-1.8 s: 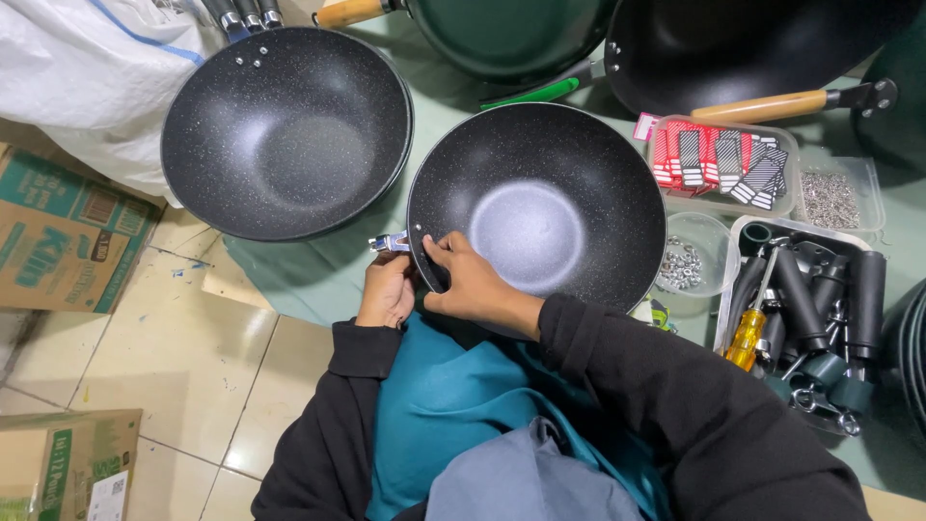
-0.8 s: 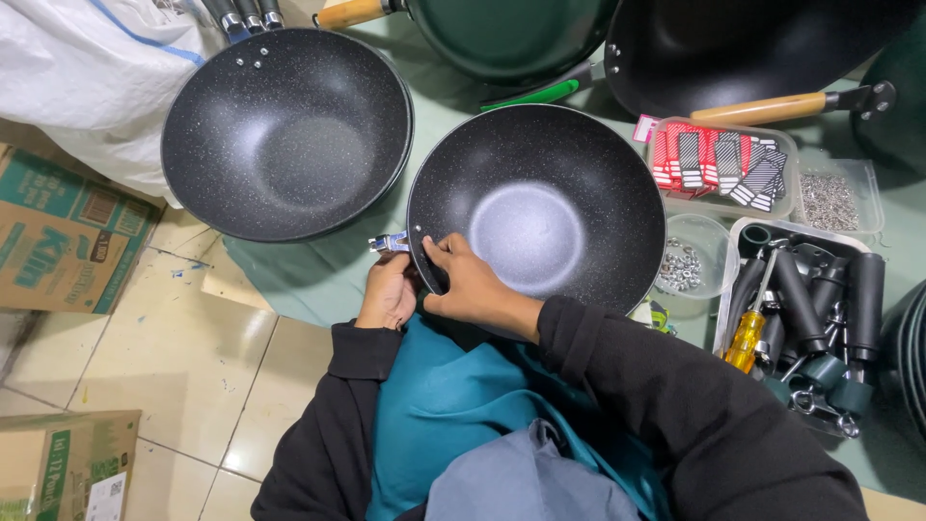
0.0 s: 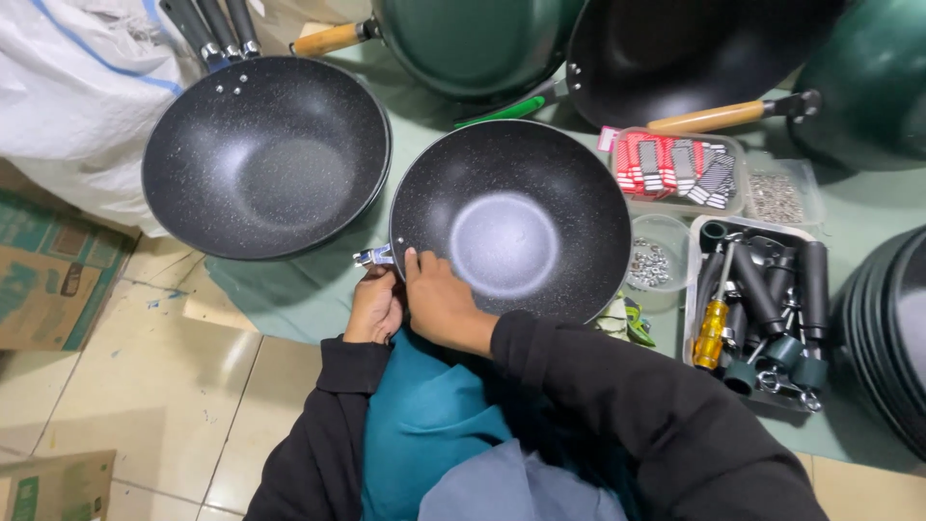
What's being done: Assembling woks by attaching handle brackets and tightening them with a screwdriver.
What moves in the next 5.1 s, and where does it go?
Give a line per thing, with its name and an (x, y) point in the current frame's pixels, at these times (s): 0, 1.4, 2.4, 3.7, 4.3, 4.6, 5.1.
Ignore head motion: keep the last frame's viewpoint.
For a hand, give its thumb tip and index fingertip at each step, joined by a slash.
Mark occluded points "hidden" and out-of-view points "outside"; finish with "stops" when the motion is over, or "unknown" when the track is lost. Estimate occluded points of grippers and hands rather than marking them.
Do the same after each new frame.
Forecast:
green wok with black speckled interior: (511, 226) (637, 191) (596, 217) stops
chrome handle bracket: (375, 256) (740, 121) (718, 195) stops
left hand: (407, 269)/(395, 268) (706, 124)/(704, 117) (685, 178)/(689, 175) stops
right hand: (425, 305)/(413, 253) (683, 205)/(680, 168) (688, 215)/(682, 218) (688, 205)/(681, 209) stops

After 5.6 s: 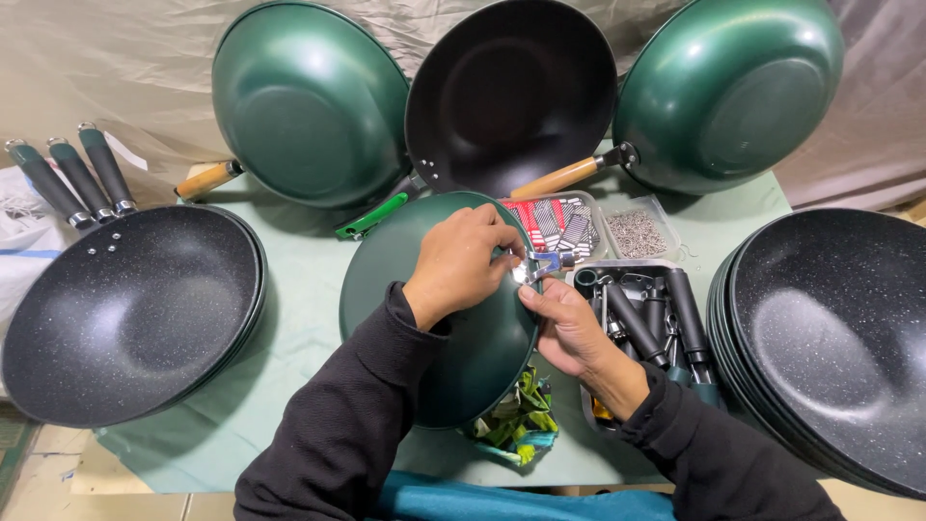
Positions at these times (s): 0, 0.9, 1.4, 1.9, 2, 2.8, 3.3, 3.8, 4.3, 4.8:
green wok with black speckled interior: (440, 308) (439, 309) (440, 309) (441, 310) (441, 310) (440, 312) (439, 313) (433, 314) (393, 310) (364, 313)
chrome handle bracket: (538, 265) (537, 265) (540, 262) (538, 262) (538, 260) (539, 263) (539, 263) (525, 258) (458, 239) (256, 329)
left hand: (511, 261)/(510, 260) (514, 261)/(510, 259) (515, 263)/(507, 261) (511, 256)/(510, 256) (511, 254)/(510, 253) (515, 262)/(508, 262) (515, 260)/(509, 258) (499, 251)/(497, 251) (436, 239)/(431, 239) (276, 338)/(273, 338)
right hand: (518, 286)/(519, 291) (512, 287)/(511, 288) (519, 288)/(520, 286) (519, 280)/(521, 287) (519, 277)/(523, 286) (517, 279)/(519, 287) (520, 279)/(522, 287) (500, 295)/(507, 284) (421, 324)/(429, 276) (321, 396)/(295, 350)

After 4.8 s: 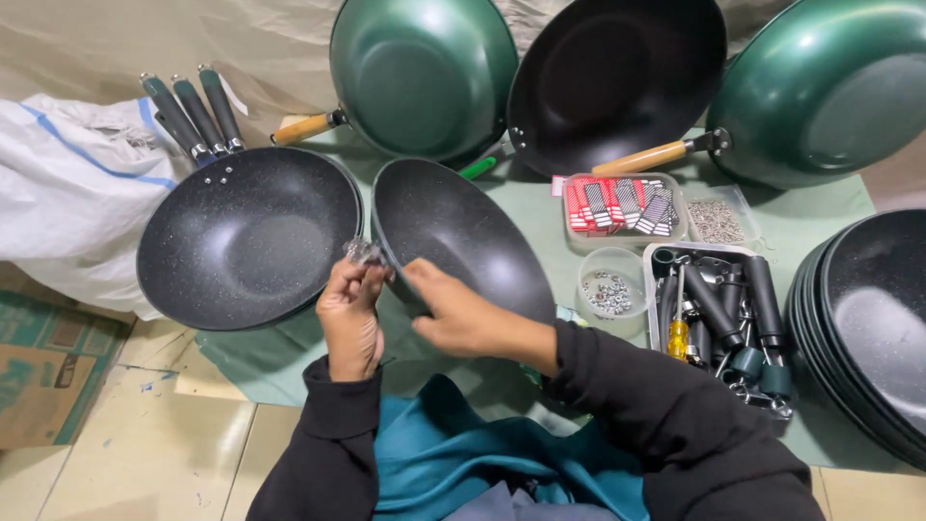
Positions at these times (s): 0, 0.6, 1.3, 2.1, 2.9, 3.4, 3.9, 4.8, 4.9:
green wok with black speckled interior: (460, 253) (470, 265) (463, 271) (461, 272) (459, 272) (461, 272) (468, 268) (460, 267) (460, 267)
chrome handle bracket: (365, 255) (355, 324) (349, 323) (343, 326) (342, 326) (342, 325) (348, 320) (337, 316) (337, 316)
left hand: (381, 266)/(378, 266) (388, 339)/(383, 322) (385, 327)/(373, 310) (381, 326)/(372, 316) (380, 327)/(374, 318) (379, 329)/(373, 318) (372, 330)/(365, 329) (378, 319)/(380, 311) (368, 319)/(373, 317)
right hand: (416, 324)/(393, 280) (420, 350)/(390, 314) (611, 272)/(606, 272) (608, 295)/(602, 291) (586, 291)/(587, 287) (590, 290)/(587, 292) (594, 301)/(591, 284) (385, 316)/(389, 312) (376, 321)/(379, 317)

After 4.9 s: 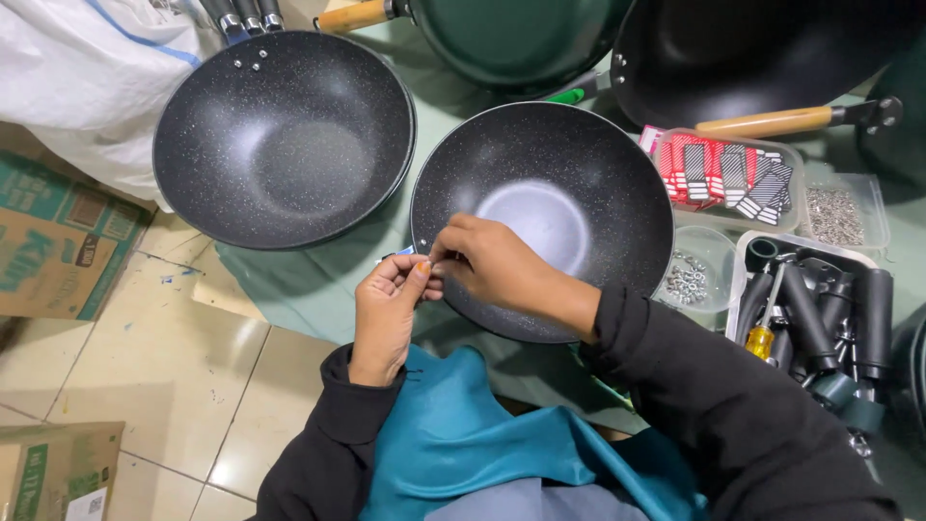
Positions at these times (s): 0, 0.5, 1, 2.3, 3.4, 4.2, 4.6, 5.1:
left hand: (426, 263)/(429, 259) (419, 283)/(421, 284) (433, 277)/(425, 271) (431, 272)/(420, 266) (427, 272)/(417, 276) stops
right hand: (435, 267)/(440, 263) (432, 260)/(436, 258) (435, 267)/(435, 261) (439, 315)/(436, 267) (444, 314)/(436, 272) stops

